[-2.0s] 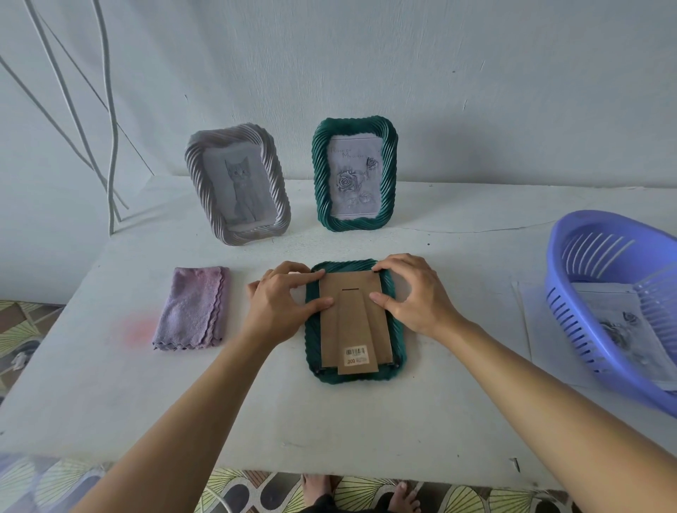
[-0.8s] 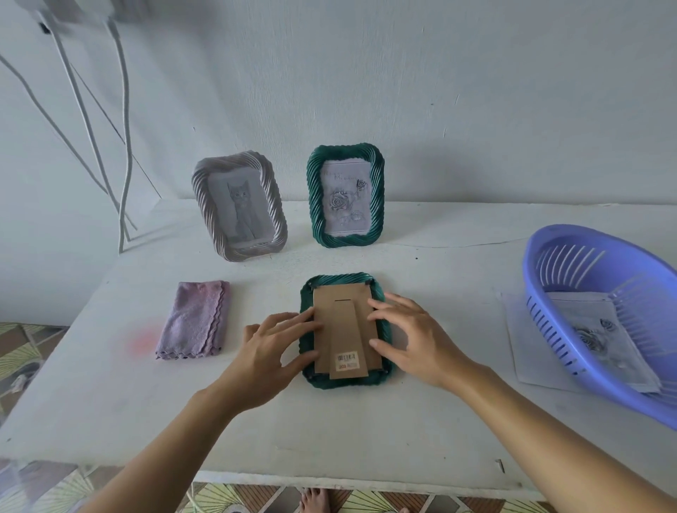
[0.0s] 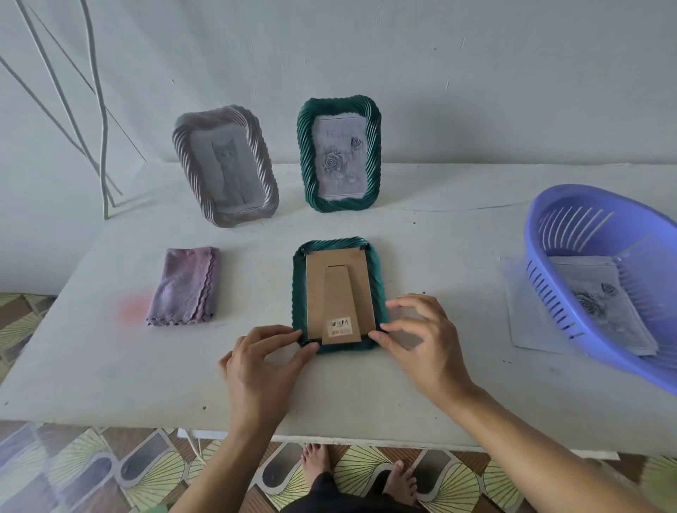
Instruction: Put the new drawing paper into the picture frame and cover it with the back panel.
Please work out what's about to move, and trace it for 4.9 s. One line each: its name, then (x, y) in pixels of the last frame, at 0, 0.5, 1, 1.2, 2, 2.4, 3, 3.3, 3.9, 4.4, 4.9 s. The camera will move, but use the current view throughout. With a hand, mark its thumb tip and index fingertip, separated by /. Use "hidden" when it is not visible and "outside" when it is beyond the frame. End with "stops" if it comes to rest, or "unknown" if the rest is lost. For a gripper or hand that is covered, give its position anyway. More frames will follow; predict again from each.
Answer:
green picture frame with cat drawing: (338, 295) (339, 295) (339, 296) (339, 295) (338, 295) (340, 296) (340, 286) (336, 264) (297, 260) (317, 285) (331, 291)
left hand: (318, 342)/(306, 334) (314, 337)/(309, 333) (315, 340)/(314, 340) (315, 340)/(314, 341) (312, 339)/(312, 344) (331, 305)/(329, 288) (352, 312)/(358, 279) (379, 289)/(366, 238) (299, 266)/(296, 211) (277, 287)/(283, 257) (292, 304)/(297, 279)
right hand: (374, 332)/(383, 329) (375, 332)/(381, 332) (374, 333)/(379, 332) (374, 334)/(375, 327) (376, 334)/(371, 328) (377, 288)/(387, 280) (379, 279)/(378, 268) (382, 256)/(370, 238) (319, 241)/(307, 219) (358, 268)/(358, 243) (343, 325)/(365, 241)

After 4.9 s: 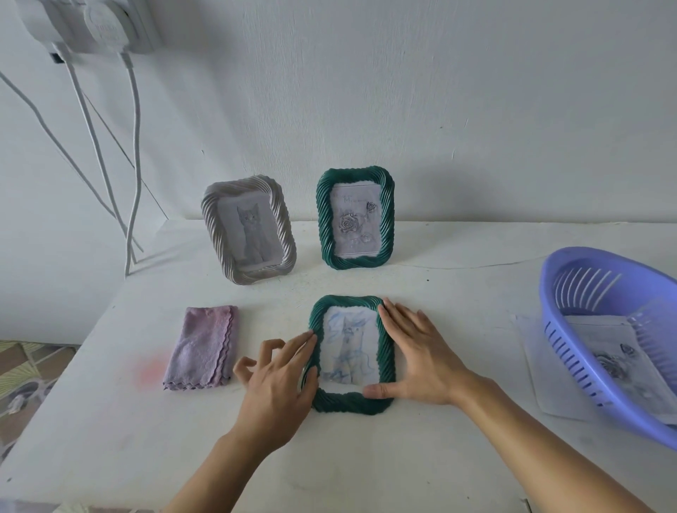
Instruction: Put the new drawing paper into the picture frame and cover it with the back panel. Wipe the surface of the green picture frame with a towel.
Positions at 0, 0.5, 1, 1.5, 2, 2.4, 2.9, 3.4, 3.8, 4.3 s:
folded pink-purple towel: (202, 347) (202, 347) (203, 346) (219, 353) (318, 322) (367, 319) (387, 302) (352, 313) (350, 301) (333, 322)
left hand: (313, 367)/(316, 339) (294, 354)/(300, 338) (199, 343)/(192, 316) (213, 342)/(213, 318) (300, 308)/(302, 284) (316, 323)/(319, 297) (314, 375)/(315, 328) (323, 377)/(315, 320) (323, 378)/(314, 319) (328, 384)/(316, 317)
right hand: (366, 391)/(383, 301) (368, 361)/(383, 299) (368, 327)/(378, 310) (369, 328)/(374, 307) (335, 315)/(331, 291) (380, 309)/(379, 291) (400, 299)/(392, 278) (362, 326)/(355, 317) (352, 304)/(361, 305) (345, 343)/(326, 320)

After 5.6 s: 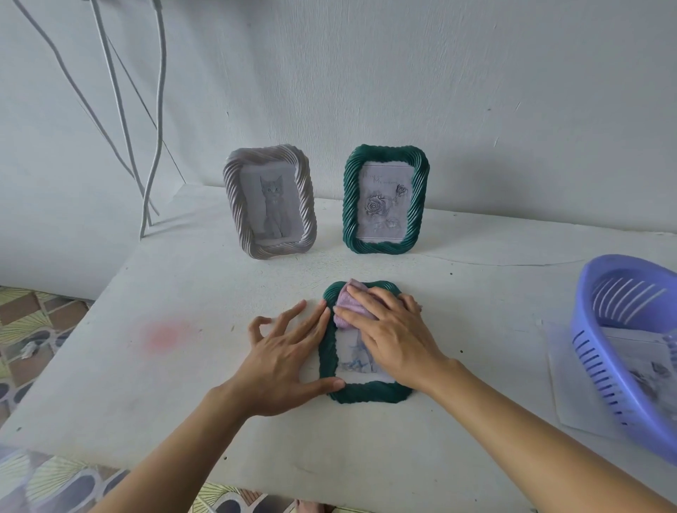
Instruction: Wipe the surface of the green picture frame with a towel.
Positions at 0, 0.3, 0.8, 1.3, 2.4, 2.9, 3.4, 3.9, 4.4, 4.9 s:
folded pink-purple towel: (353, 304) (349, 325) (380, 362) (374, 309) (387, 313) (402, 371) (367, 303) (376, 378) (372, 305) (367, 290)
right hand: (364, 326)/(341, 306) (360, 341)/(340, 326) (389, 368)/(374, 367) (383, 319)/(367, 308) (397, 319)/(381, 320) (408, 368)/(395, 378) (379, 314)/(363, 305) (392, 377)/(371, 384) (385, 311)/(367, 307) (373, 296)/(360, 284)

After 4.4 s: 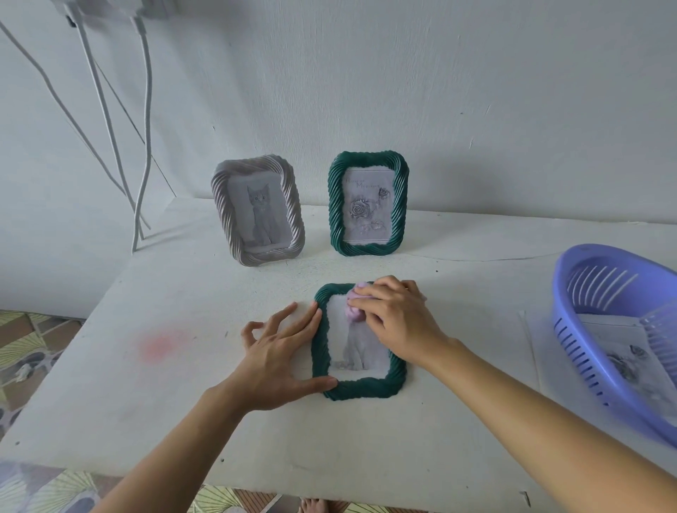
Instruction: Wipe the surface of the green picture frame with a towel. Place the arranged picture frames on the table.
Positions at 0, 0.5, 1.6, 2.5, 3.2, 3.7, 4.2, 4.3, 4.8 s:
green picture frame with cat drawing: (359, 340) (358, 339) (358, 339) (358, 339) (360, 339) (367, 333) (387, 329) (393, 328) (442, 277)
folded pink-purple towel: (358, 303) (353, 289) (217, 308) (199, 325) stops
left hand: (337, 379)/(322, 305) (335, 373)/(323, 305) (215, 284)/(206, 280) (224, 321)/(228, 298) (324, 321)/(315, 315) (321, 307)/(325, 301) (342, 293)/(346, 260) (348, 293)/(354, 260) (391, 248)/(410, 215)
right hand: (373, 309)/(355, 306) (360, 295)/(347, 285) (384, 316)/(382, 296) (384, 322)/(381, 305) (390, 309)/(395, 305) (407, 297)/(406, 292) (433, 292)/(424, 295) (439, 290)/(438, 271) (492, 250)/(497, 216)

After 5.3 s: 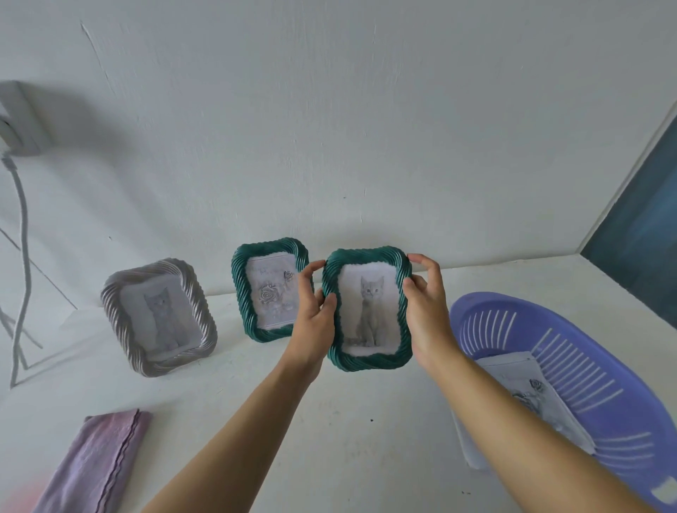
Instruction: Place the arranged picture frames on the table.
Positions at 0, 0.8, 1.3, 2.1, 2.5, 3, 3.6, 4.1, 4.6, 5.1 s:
green picture frame with cat drawing: (368, 308) (382, 267) (376, 272) (377, 277) stops
purple plastic basket: (561, 397) (561, 397) (561, 397) (561, 397) (561, 397) (561, 397) (561, 397) (572, 383) (597, 374) (600, 373)
paper sheets with leaf drawing: (472, 442) (472, 442) (472, 442) (472, 442) (472, 442) (472, 442) (472, 442) (472, 442) (486, 415) (484, 414)
left hand: (327, 296)/(331, 264) (354, 268)/(354, 234) (351, 271)/(348, 251) (347, 273)/(347, 249) (343, 285)/(342, 254) (353, 279)/(337, 254) (393, 382)/(406, 381) (445, 387)/(443, 362) (469, 392)/(452, 350) (471, 393)/(441, 353)
right hand: (407, 283)/(404, 258) (414, 255)/(413, 235) (409, 261)/(409, 245) (413, 268)/(412, 257) (413, 271)/(413, 263) (409, 281)/(421, 263) (462, 374)/(466, 350) (496, 395)/(497, 379) (513, 373)/(521, 368) (512, 373)/(522, 368)

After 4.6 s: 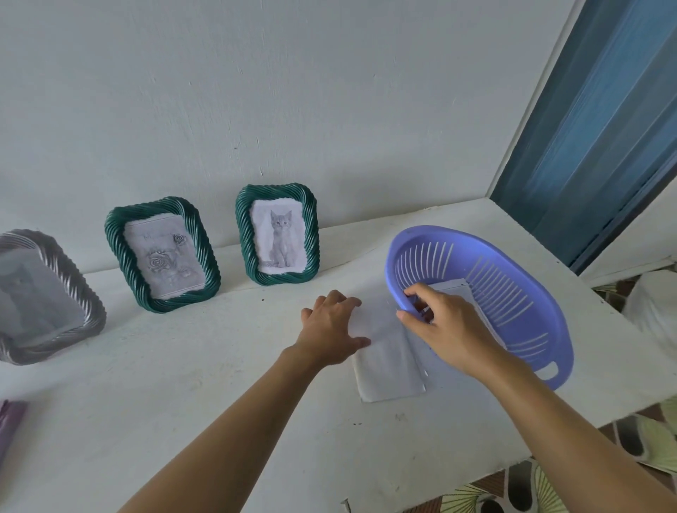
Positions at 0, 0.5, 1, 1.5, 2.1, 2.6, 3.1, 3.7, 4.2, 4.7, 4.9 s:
purple plastic basket: (480, 305) (479, 303) (480, 302) (470, 308) (459, 321) stops
paper sheets with leaf drawing: (387, 354) (387, 354) (389, 350) (352, 340) (311, 343) (323, 321) (341, 314) (309, 323) (341, 318) (427, 299) (434, 323)
left hand: (370, 336)/(357, 298) (372, 336)/(348, 303) (370, 336)/(363, 306) (331, 331)/(328, 293) (289, 329)/(278, 300) (282, 335)/(271, 305) (327, 300)/(333, 283) (282, 337)/(262, 290) (306, 311)/(314, 288) (384, 294)/(388, 270) (387, 297)/(388, 272)
right hand: (400, 313)/(408, 307) (399, 313)/(409, 307) (400, 313)/(409, 308) (386, 316)/(395, 308) (336, 323)/(334, 301) (333, 316)/(333, 291) (337, 302)/(340, 283) (338, 316)/(336, 285) (370, 308)/(364, 278) (457, 290)/(446, 267) (459, 309)/(444, 288)

